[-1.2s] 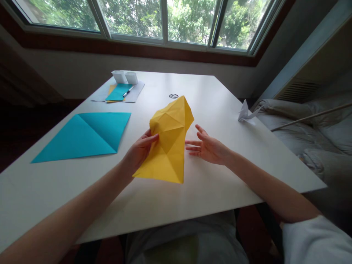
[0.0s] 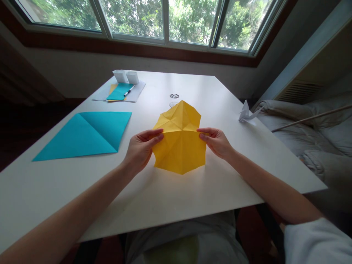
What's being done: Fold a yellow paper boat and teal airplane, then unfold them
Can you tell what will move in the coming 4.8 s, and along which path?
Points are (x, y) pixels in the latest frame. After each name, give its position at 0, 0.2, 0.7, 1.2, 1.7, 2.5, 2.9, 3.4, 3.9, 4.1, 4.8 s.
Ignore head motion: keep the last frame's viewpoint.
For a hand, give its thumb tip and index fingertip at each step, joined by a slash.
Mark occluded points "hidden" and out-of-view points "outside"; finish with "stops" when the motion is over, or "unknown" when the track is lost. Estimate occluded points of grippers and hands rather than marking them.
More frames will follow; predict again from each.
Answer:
yellow origami paper: (180, 138) (181, 141) (180, 141) (177, 159) (181, 157) (180, 156) (182, 159) (180, 158) (188, 159) (185, 156) (186, 155)
left hand: (164, 136)/(162, 131) (165, 137)/(163, 132) (166, 138)/(164, 134) (175, 145)/(174, 142) (170, 140)/(177, 143) (174, 153)/(180, 148) (182, 166)/(180, 143) (183, 168)/(175, 141) (177, 162)/(179, 157) (181, 160)/(179, 150) (184, 170)/(182, 169)
right hand: (200, 136)/(198, 131) (199, 137)/(199, 133) (197, 136)/(197, 135) (195, 152)/(198, 152) (194, 143)/(197, 143) (190, 149)/(187, 147) (189, 152)/(183, 146) (187, 159)/(184, 141) (193, 146)/(190, 133) (183, 162)/(180, 145) (195, 148)/(194, 136)

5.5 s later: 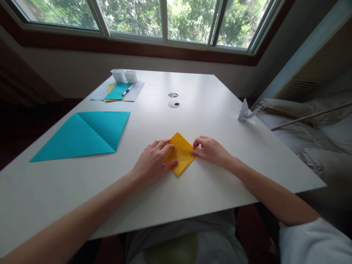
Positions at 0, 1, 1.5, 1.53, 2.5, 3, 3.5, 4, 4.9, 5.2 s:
yellow origami paper: (179, 153) (180, 155) (180, 156) (180, 156) (180, 155) (181, 156) (185, 153) (180, 143) (179, 152) (179, 152)
left hand: (176, 159)/(175, 149) (164, 156)/(167, 158) (161, 162)/(165, 163) (161, 163)/(165, 163) (174, 171)/(165, 160) (170, 156)/(165, 147) (173, 159)/(171, 140) (165, 139)/(166, 137) (164, 156)/(170, 155) (165, 156)/(170, 155)
right hand: (193, 152)/(195, 150) (197, 152)/(194, 153) (198, 155)/(197, 158) (199, 156)/(197, 158) (192, 161)/(195, 162) (190, 160)/(194, 146) (192, 150)/(194, 147) (195, 139)/(193, 138) (193, 163)/(188, 154) (193, 162)/(189, 153)

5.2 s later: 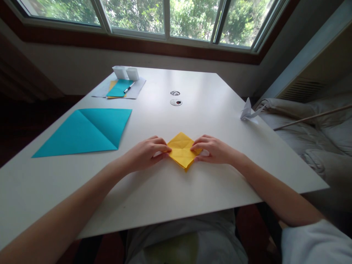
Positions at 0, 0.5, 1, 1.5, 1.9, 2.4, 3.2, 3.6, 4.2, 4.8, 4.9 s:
yellow origami paper: (182, 150) (181, 151) (183, 153) (183, 153) (183, 153) (184, 153) (182, 154) (186, 148) (189, 151) stops
left hand: (168, 154)/(172, 153) (169, 160)/(172, 155) (169, 149)/(169, 152) (170, 150)/(178, 149) (167, 154)/(176, 154) (167, 164)/(171, 155) (170, 159)/(174, 156) (173, 154)/(172, 156) (181, 161)/(182, 153) (186, 170)/(185, 153) (186, 170)/(185, 153)
right hand: (196, 161)/(192, 152) (193, 155)/(192, 156) (193, 153)/(192, 148) (194, 145)/(188, 142) (196, 153)/(190, 154) (199, 153)/(196, 153) (188, 164)/(183, 163) (190, 146)/(189, 148) (188, 146)/(190, 148) (189, 145)/(185, 141) (188, 145)/(184, 143)

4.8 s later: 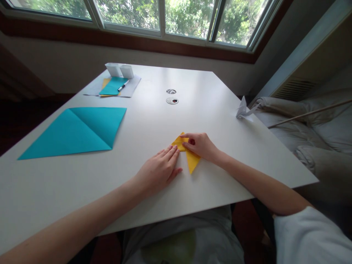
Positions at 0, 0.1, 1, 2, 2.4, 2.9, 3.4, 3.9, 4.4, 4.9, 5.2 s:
yellow origami paper: (185, 150) (185, 150) (185, 150) (178, 148) (180, 154) (180, 156) (180, 157) (182, 156) (180, 155) (177, 133) (175, 132)
left hand: (181, 168)/(180, 151) (181, 169)/(180, 152) (168, 154)/(171, 144) (165, 144)/(166, 143) (172, 155)/(175, 157) (171, 156)/(179, 151) (173, 159)/(180, 154) (170, 160)/(179, 155) (175, 165)/(178, 164) (176, 147)/(178, 141) (177, 145)/(176, 138)
right hand: (184, 143)/(181, 140) (184, 143)/(180, 142) (184, 146)/(184, 141) (191, 143)/(190, 146) (190, 146)/(187, 146) (191, 151)/(186, 153) (192, 155)/(186, 155) (195, 153)/(191, 152) (187, 155)/(187, 149) (191, 143)/(194, 145) (182, 156)/(181, 148)

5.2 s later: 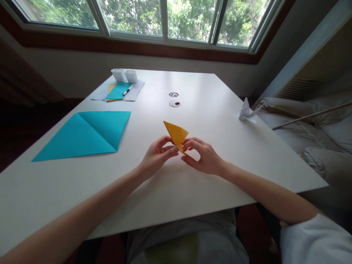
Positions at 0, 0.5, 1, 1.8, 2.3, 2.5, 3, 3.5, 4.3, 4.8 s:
yellow origami paper: (178, 136) (180, 144) (181, 145) (183, 148) (182, 141) (179, 143) (178, 141) (178, 142) (184, 140) (183, 140)
left hand: (179, 148)/(179, 141) (180, 148)/(181, 143) (181, 152)/(182, 144) (181, 150)/(181, 143) (179, 149)/(179, 146) (179, 150)/(180, 144) (179, 143)/(179, 136) (176, 141)/(175, 140) (175, 143)/(177, 139) (177, 144)/(178, 139)
right hand: (185, 159)/(184, 150) (185, 152)/(181, 139) (182, 155)/(181, 139) (185, 149)/(181, 137) (187, 148)/(186, 141) (185, 152)/(181, 143) (185, 143)/(187, 129) (186, 144)/(187, 138) (191, 138)/(189, 136) (191, 138)/(189, 136)

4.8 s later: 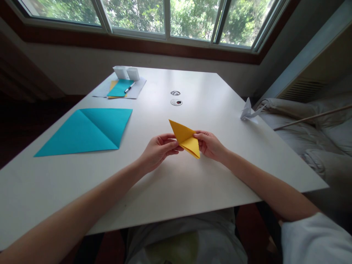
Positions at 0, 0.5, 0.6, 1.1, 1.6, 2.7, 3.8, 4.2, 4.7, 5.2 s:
yellow origami paper: (186, 138) (184, 141) (185, 140) (183, 140) (181, 143) (178, 130) (183, 137) (186, 139) (188, 140) (180, 136)
left hand: (180, 142)/(181, 137) (177, 143)/(177, 137) (177, 142)/(177, 137) (179, 142)/(176, 137) (178, 142)/(179, 140) (179, 135)/(176, 125) (178, 134)/(178, 128) (182, 135)/(182, 128) (179, 138)/(181, 133) (175, 137)/(172, 127)
right hand: (193, 136)/(191, 135) (191, 138)/(189, 136) (191, 138)/(189, 136) (193, 135)/(196, 133) (188, 140)/(187, 136) (180, 136)/(177, 121) (190, 133)/(182, 126) (191, 134)/(185, 124) (193, 135)/(185, 127) (189, 140)/(183, 124)

